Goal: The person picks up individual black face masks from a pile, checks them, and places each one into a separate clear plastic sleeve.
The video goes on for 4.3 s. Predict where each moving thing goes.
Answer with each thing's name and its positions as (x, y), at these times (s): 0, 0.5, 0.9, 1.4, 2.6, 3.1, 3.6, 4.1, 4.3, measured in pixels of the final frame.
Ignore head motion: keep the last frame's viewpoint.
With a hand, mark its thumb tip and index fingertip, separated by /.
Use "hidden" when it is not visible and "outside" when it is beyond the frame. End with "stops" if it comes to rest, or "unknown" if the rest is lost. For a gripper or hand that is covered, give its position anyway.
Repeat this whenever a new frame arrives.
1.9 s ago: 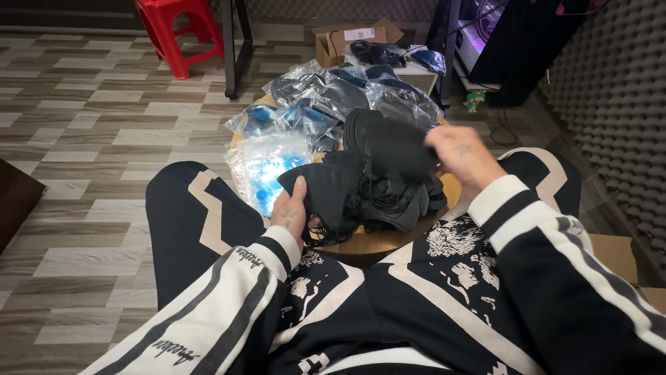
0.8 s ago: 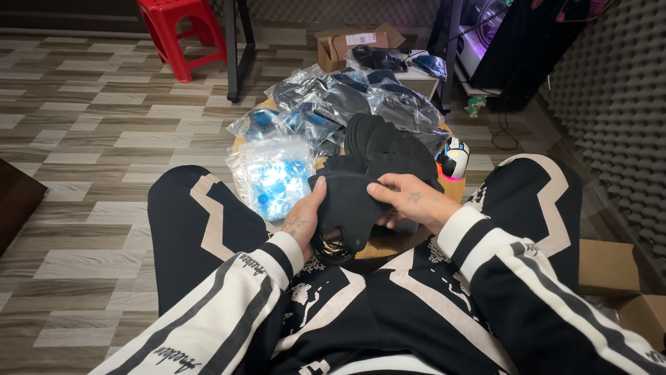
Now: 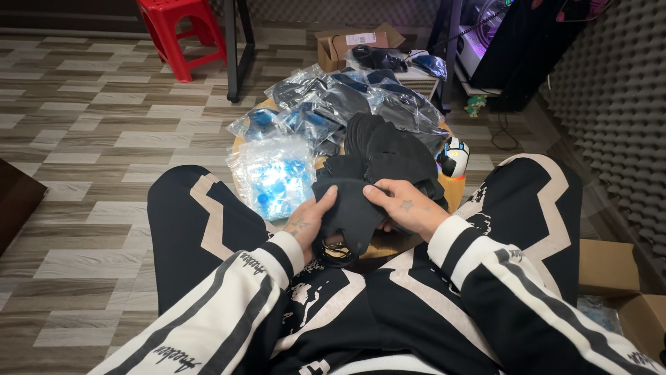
black face mask: hidden (393, 169) (393, 169) (399, 172) (347, 203) (347, 205) (347, 204) (340, 202) (339, 202)
left hand: (335, 183)/(336, 192) (325, 187)/(323, 200) (326, 187)/(325, 200) (325, 189)/(326, 201) (331, 180)/(330, 190) (326, 174)/(332, 186) (308, 164)/(335, 164) (317, 184)/(313, 193) (317, 184)/(313, 194)
right hand: (366, 189)/(367, 202) (404, 176)/(410, 170) (408, 177)/(422, 157) (429, 169)/(430, 167) (376, 192)/(381, 189) (371, 191)/(370, 192) (369, 187)/(366, 194) (401, 177)/(407, 170) (407, 177)/(423, 163)

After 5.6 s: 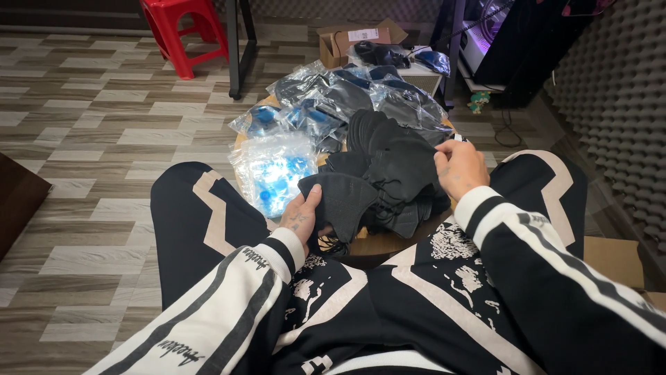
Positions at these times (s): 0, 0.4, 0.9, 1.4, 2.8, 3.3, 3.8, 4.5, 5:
black face mask: (406, 170) (373, 199) (350, 194) (352, 200) (346, 203) (345, 203) (340, 197) hidden hidden
black face mask: hidden hidden hidden hidden (395, 176) (396, 175) (411, 163) (350, 195) (351, 197)
left hand: (322, 181)/(317, 189) (322, 173)/(316, 181) (330, 176)/(331, 182) (335, 173)/(334, 183) (334, 181)/(327, 197) (327, 180)/(324, 196) (319, 176)/(316, 187) (335, 180)/(334, 188) (328, 152)/(328, 180)
right hand: (440, 156)/(437, 151) (392, 180)/(384, 176) (378, 184)/(381, 179) (373, 184)/(372, 190) (403, 182)/(422, 166) (416, 174)/(424, 165) (442, 151)/(441, 146) (375, 183)/(377, 178) (374, 182)/(377, 179)

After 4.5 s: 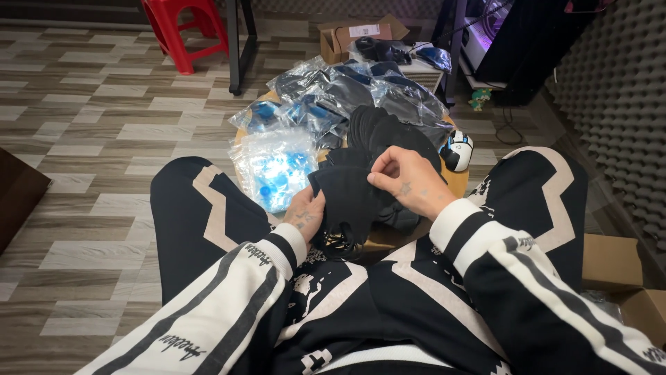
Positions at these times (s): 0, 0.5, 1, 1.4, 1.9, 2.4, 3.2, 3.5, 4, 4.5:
stack of black face masks: (341, 206) (345, 206) (350, 201) (360, 199) (385, 172) (395, 175) stops
clear plastic sleeve: (275, 169) (275, 169) (275, 169) (275, 169) (275, 169) (275, 169) (275, 169) (280, 171) (284, 170) (289, 161)
left hand: (333, 177)/(332, 185) (326, 148)/(327, 177) (313, 159)/(333, 152) (345, 181)/(341, 173) (328, 161)/(321, 162) (313, 187)/(291, 171) (280, 183)/(263, 168) (281, 174)/(265, 169) (278, 172)/(255, 166) (286, 151)/(275, 145)
right hand: (374, 180)/(375, 175) (372, 179)/(376, 176) (370, 180)/(371, 191) (378, 177)/(381, 182) (388, 171)/(397, 171) (403, 173)/(407, 176) (405, 171)/(408, 173) (405, 174)/(407, 178) stops

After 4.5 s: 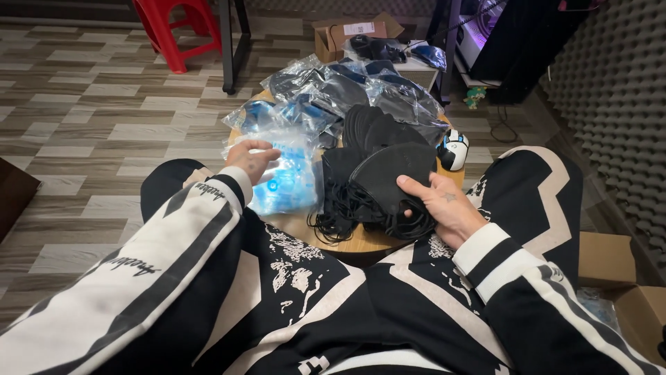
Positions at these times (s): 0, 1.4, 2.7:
stack of black face masks: (391, 178) (382, 153) (348, 132)
clear plastic sleeve: (281, 165) (358, 166) (362, 121)
left hand: (281, 153)/(270, 147) (375, 155)/(365, 138) (334, 116)/(323, 111)
right hand: (399, 179)/(402, 182) (399, 169)/(399, 159) (443, 127)/(437, 121)

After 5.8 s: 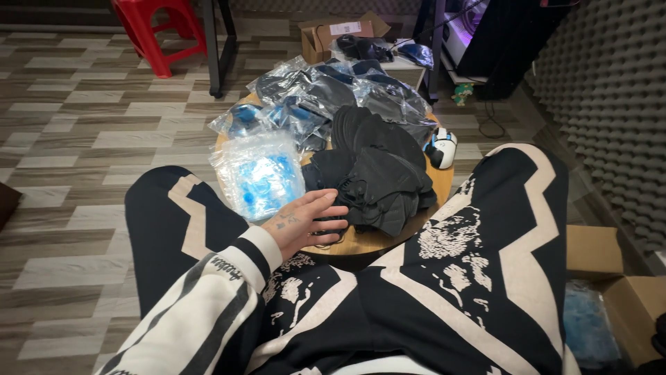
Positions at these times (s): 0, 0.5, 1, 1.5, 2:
left hand: (332, 191)/(333, 193) (318, 195)/(324, 192) (308, 198)/(317, 193) stops

